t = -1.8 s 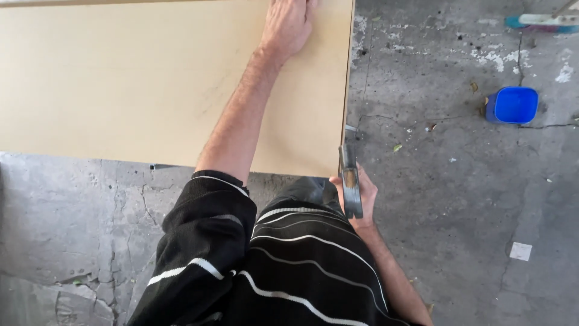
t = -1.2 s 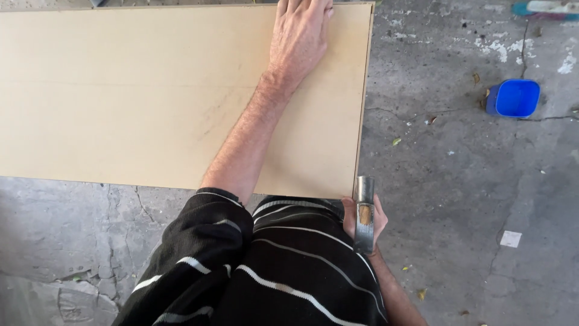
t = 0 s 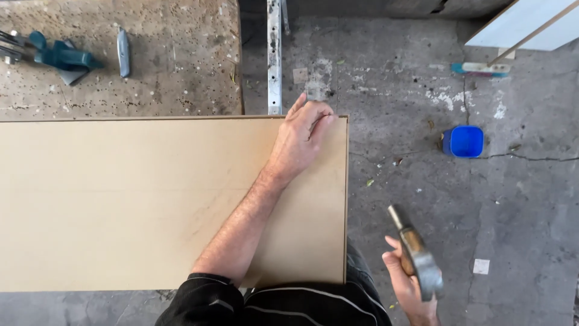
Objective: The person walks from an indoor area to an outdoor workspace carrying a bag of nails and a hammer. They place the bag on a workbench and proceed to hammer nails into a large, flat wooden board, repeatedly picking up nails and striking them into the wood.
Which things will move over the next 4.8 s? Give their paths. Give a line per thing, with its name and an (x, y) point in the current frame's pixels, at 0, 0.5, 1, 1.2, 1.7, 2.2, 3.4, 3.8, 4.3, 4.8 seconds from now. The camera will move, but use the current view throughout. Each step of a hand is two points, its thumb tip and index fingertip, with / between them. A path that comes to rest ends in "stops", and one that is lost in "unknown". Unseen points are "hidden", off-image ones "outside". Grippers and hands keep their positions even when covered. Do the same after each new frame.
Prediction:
claw hammer with wooden handle: (412, 258) (401, 221) (395, 192) (397, 186) (386, 178) (374, 167) (375, 170) (385, 170) (396, 187) (399, 205)
left hand: (330, 119)/(330, 115) (340, 123)/(341, 119) (343, 128)/(341, 122) (341, 125)/(341, 119) (331, 122)/(330, 118) (331, 123)/(330, 117) (331, 124)/(329, 120) (332, 124)/(330, 120) (334, 136)/(321, 98) (343, 145)/(319, 112)
right hand: (387, 254)/(392, 249) (393, 230)/(391, 215) (386, 204)/(406, 180) (387, 204)/(409, 168) (377, 193)/(391, 157) (368, 185)/(379, 150) (369, 184)/(379, 147) (374, 185)/(389, 149) (391, 202)/(407, 166) (386, 222)/(406, 191)

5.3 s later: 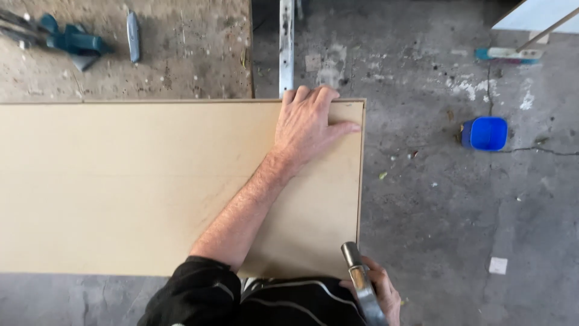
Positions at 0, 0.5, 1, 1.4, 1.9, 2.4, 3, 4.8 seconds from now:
claw hammer with wooden handle: (364, 285) (370, 281) (368, 277) (397, 273) (417, 173) (408, 162) (406, 165) (413, 275)
left hand: (357, 133)/(334, 100) (359, 128)/(334, 99) (372, 145)/(335, 95) (367, 136)/(336, 90) (364, 140)/(334, 96) (365, 139)/(333, 93) (364, 136)/(330, 91) (369, 152)/(346, 113)
right hand: (343, 283)/(363, 269) (350, 274)/(368, 267) (347, 274)/(364, 269) (382, 292)/(394, 283) (403, 181)/(412, 165) (394, 164)/(405, 151) (383, 151)/(393, 142) (408, 279)/(413, 279)

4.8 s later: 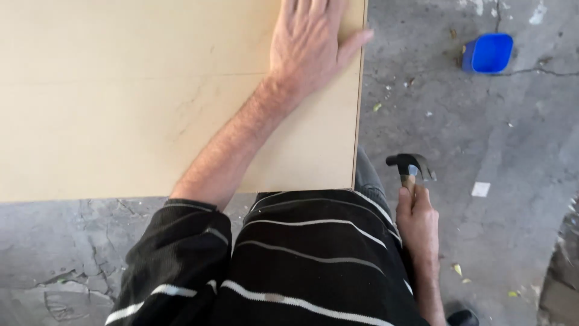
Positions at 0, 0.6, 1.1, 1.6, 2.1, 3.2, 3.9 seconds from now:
claw hammer with wooden handle: (409, 183) (398, 183) (304, 215) (91, 273) outside outside outside
left hand: (370, 36)/outside (346, 209)/(333, 178) (257, 254)/(252, 247) (138, 298)/(131, 292) (10, 292)/(3, 288) outside outside
right hand: (404, 186)/(409, 188) (395, 190)/(404, 183) (304, 229)/(309, 213) (118, 291)/(120, 282) outside outside outside

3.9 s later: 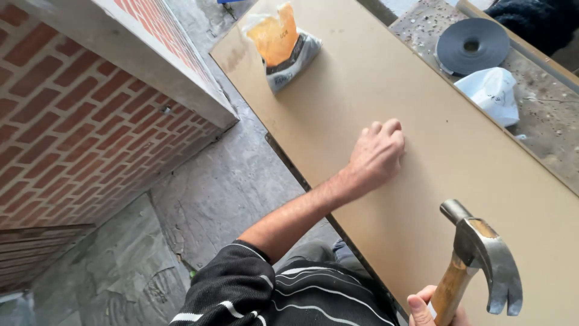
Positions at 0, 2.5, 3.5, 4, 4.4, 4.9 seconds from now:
claw hammer with wooden handle: (457, 279) hidden outside outside outside outside
left hand: (396, 150)/(396, 146) outside outside outside outside outside

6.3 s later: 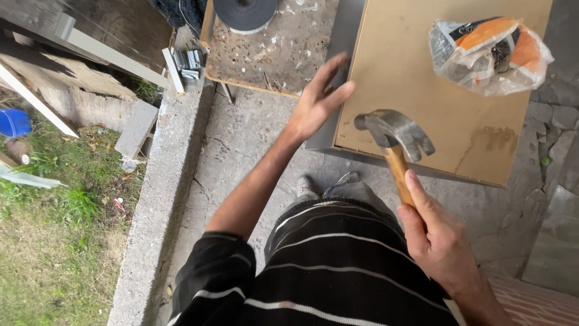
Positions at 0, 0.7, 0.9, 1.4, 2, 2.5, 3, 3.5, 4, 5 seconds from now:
claw hammer with wooden handle: (402, 179) (430, 187) (394, 157) (440, 196) (375, 164) (385, 177) (426, 162) (423, 175) (429, 150) (480, 130)
left hand: (353, 91)/(346, 58) (360, 73)/(345, 45) (356, 73)/(344, 43) (358, 73)/(345, 44) (357, 72)/(344, 44) (358, 76)/(344, 47) (320, 99)/(322, 79) (330, 151)/(325, 127) (339, 150)/(327, 136) (320, 166)/(322, 162)
right hand: (401, 213)/(411, 176) (418, 219)/(438, 186) (397, 195)/(409, 159) (425, 219)/(447, 190) (379, 193)/(386, 161) (384, 198)/(393, 168) (403, 172)/(433, 149) (389, 148)/(379, 107) (393, 137)/(370, 98) (429, 104)/(450, 66)

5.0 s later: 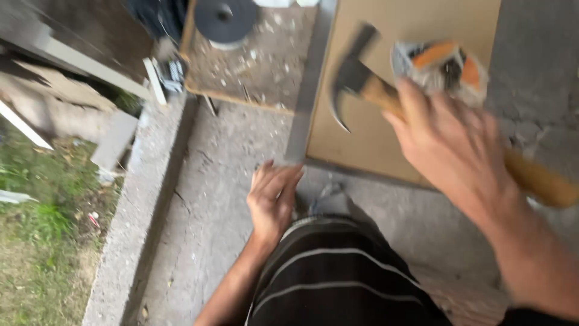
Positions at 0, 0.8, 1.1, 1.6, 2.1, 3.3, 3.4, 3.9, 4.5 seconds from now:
claw hammer with wooden handle: (439, 136) (448, 220) (555, 201) outside outside outside outside outside outside
small metal nail: hidden hidden (463, 166) hidden hidden hidden hidden hidden outside
left hand: (298, 171)/(298, 167) (359, 145)/(364, 141) (501, 138)/(518, 131) outside outside outside outside outside outside
right hand: (395, 112)/(410, 78) (448, 197)/(452, 203) (567, 169)/(558, 164) outside outside outside outside outside outside

